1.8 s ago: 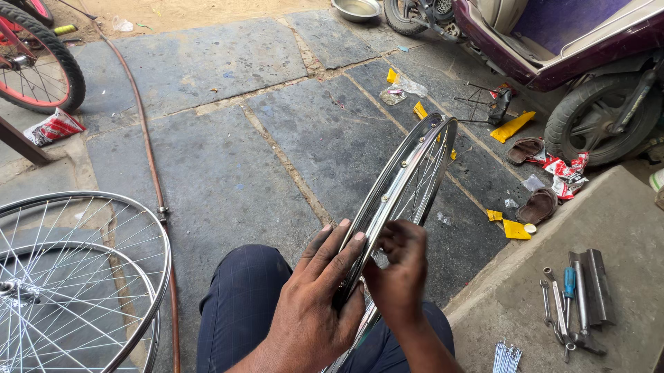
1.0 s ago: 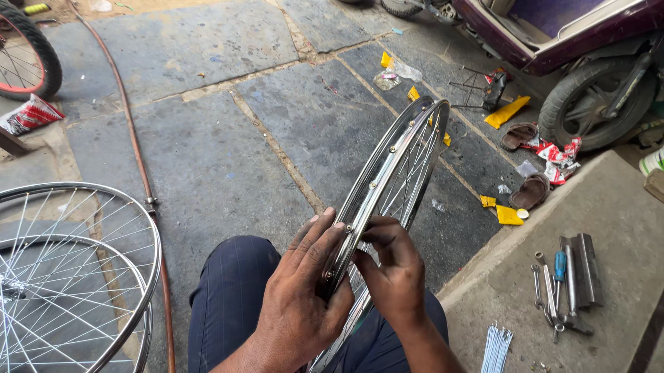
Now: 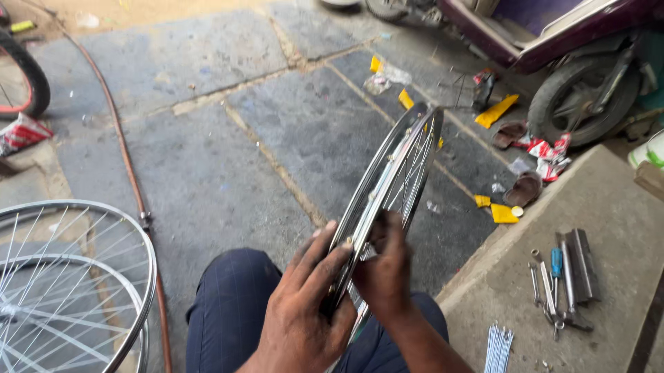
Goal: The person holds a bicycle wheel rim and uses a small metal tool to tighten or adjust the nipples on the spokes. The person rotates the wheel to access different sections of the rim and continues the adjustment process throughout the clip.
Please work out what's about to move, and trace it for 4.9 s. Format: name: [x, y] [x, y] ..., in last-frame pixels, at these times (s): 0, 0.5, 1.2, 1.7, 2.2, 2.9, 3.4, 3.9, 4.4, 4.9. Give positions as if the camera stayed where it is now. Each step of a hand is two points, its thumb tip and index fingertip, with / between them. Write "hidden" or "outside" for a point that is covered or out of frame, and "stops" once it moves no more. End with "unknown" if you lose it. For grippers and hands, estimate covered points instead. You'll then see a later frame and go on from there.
small metal spoke wrench: [368, 252] [367, 253] [366, 254] [367, 253] [367, 253] [368, 255] [369, 257] [376, 250] [383, 243] [373, 261]
left hand: [344, 297]/[344, 247] [341, 295]/[345, 248] [337, 293]/[344, 245] [335, 296]/[343, 245] [335, 297]/[336, 244] [344, 291]/[316, 229] [339, 295]/[312, 230] [339, 295]/[344, 246] [336, 301]/[327, 245] [331, 312]/[339, 248]
right hand: [348, 239]/[364, 219] [337, 242]/[341, 224] [351, 256]/[357, 235] [352, 256]/[356, 239] [347, 256]/[352, 237] [335, 241]/[337, 227] [346, 254]/[355, 242] [363, 229]/[353, 224] [370, 227]/[377, 217] [361, 261]/[365, 246]

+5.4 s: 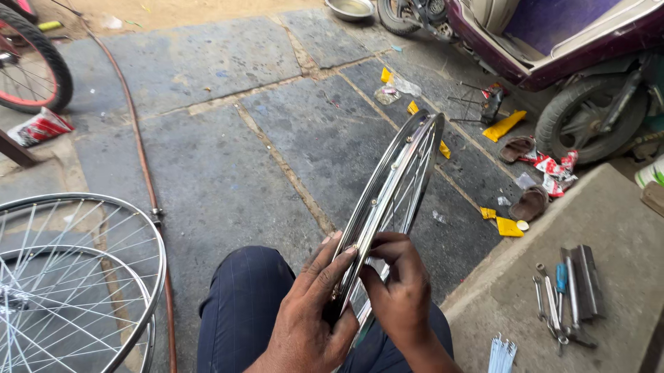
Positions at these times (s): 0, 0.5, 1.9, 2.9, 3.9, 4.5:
small metal spoke wrench: [379, 267] [375, 262] [372, 269] hidden [359, 269] [363, 266]
left hand: [341, 312]/[351, 253] [341, 312]/[346, 254] [347, 309]/[359, 242] [355, 308]/[359, 245] [341, 302]/[345, 253] [340, 308]/[347, 254]
right hand: [361, 268]/[374, 252] [358, 255]/[384, 237] [359, 262]/[382, 238] [341, 256]/[352, 240] [339, 265]/[347, 236] [352, 270]/[351, 245]

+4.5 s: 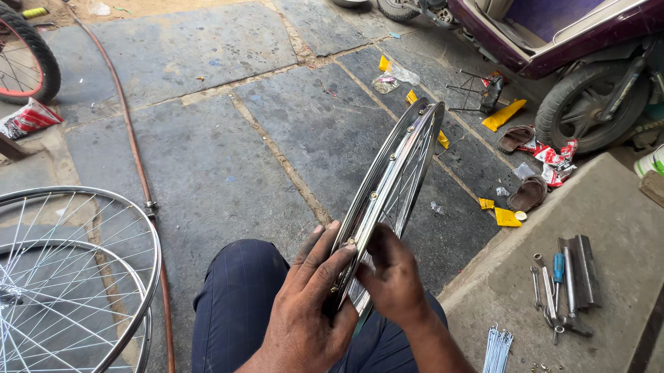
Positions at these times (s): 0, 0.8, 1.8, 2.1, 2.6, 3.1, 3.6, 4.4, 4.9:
chrome spoked bicycle wheel: [380, 205] [380, 214] [372, 207] [374, 208] [372, 206] [372, 209] [367, 212] [376, 210] [377, 210]
left hand: [343, 302]/[349, 248] [339, 308]/[345, 245] [342, 306]/[344, 248] [338, 310]/[343, 251] [335, 311]/[343, 251] [338, 312]/[338, 258] [334, 311]/[332, 248] [335, 310]/[346, 235] [370, 318]/[375, 259]
right hand: [355, 264]/[354, 239] [374, 249]/[367, 238] [353, 269]/[362, 245] [344, 252]/[346, 239] [347, 265]/[353, 238] [347, 261]/[363, 255] [359, 249]/[359, 236] [340, 237]/[342, 224] [345, 245]/[350, 231]

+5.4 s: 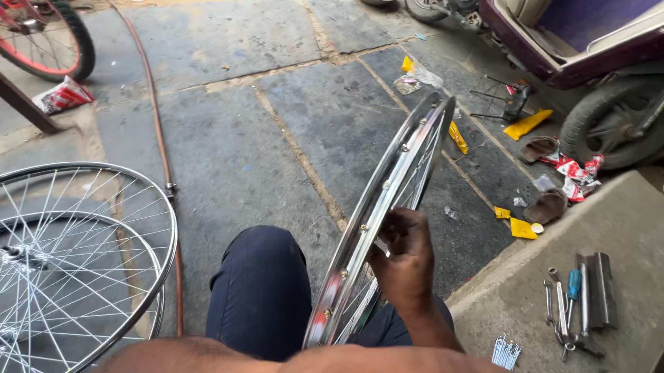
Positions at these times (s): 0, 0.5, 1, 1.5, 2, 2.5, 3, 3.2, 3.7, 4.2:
chrome spoked bicycle wheel: [376, 216] [404, 202] [419, 198] [416, 200] [417, 198] [415, 201] [415, 202] [411, 203] [412, 210] [412, 205]
small metal spoke wrench: [382, 247] [388, 250] [401, 252] [400, 254] [401, 249] [398, 252] hidden hidden hidden hidden
left hand: outside [386, 321]/[373, 248] [367, 293]/[384, 237] [368, 294]/[383, 240] [367, 294]/[381, 239] [364, 293]/[381, 240] [364, 316]/[362, 272] [356, 304]/[367, 260] [367, 298]/[379, 244] [361, 303]/[381, 241]
right hand: [366, 241]/[388, 215] [377, 252]/[392, 226] [387, 252]/[401, 230] [387, 257]/[393, 239] [386, 249]/[396, 231] [372, 247]/[382, 217] [411, 247]/[421, 239] [384, 257]/[382, 247] [378, 236]/[379, 223] [376, 245]/[380, 230]

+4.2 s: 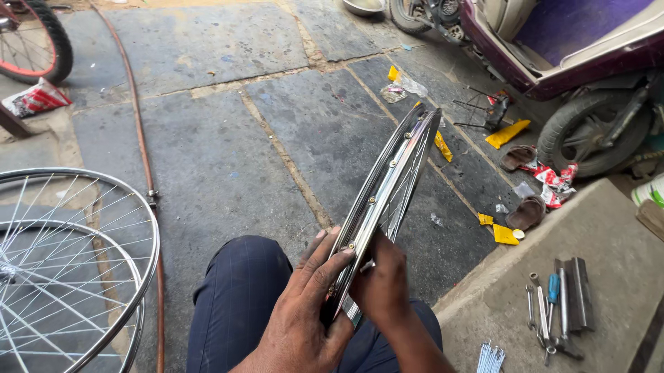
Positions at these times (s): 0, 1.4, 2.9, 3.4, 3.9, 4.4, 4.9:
small metal spoke wrench: hidden [362, 270] hidden hidden [367, 258] stops
left hand: [336, 315]/[350, 251] [332, 317]/[344, 253] [344, 308]/[359, 238] [342, 302]/[351, 243] [343, 303]/[351, 244] [342, 307]/[354, 247] [341, 309]/[355, 247]
right hand: [347, 254]/[350, 239] [342, 260]/[354, 250] [347, 241]/[347, 225] [350, 246]/[347, 224] [356, 263]/[367, 228] [359, 263]/[366, 242] [360, 261]/[367, 239]

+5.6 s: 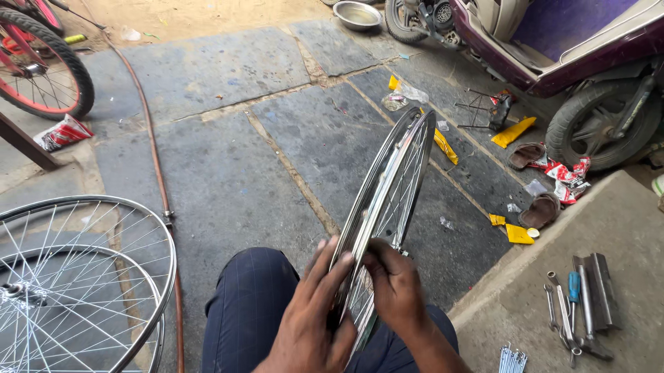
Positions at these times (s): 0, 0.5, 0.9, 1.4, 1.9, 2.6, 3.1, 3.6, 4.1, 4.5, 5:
small metal spoke wrench: [370, 266] [372, 269] [371, 270] [369, 273] [368, 276] [363, 287] [360, 295] [382, 261] [375, 253] stops
left hand: [339, 317]/[343, 260] [340, 310]/[347, 248] [339, 312]/[348, 253] [338, 314]/[347, 256] [336, 318]/[344, 257] [331, 319]/[340, 256] [327, 344]/[334, 294] [348, 307]/[360, 239] [345, 307]/[355, 246] stops
right hand: [365, 257]/[356, 250] [354, 268]/[363, 240] [347, 270]/[352, 241] [351, 269]/[357, 245] [349, 270]/[357, 243] [349, 272]/[364, 244] [342, 284]/[352, 274] [371, 249]/[390, 232] [355, 244]/[376, 219] [362, 247]/[382, 227] [358, 240]/[379, 221]

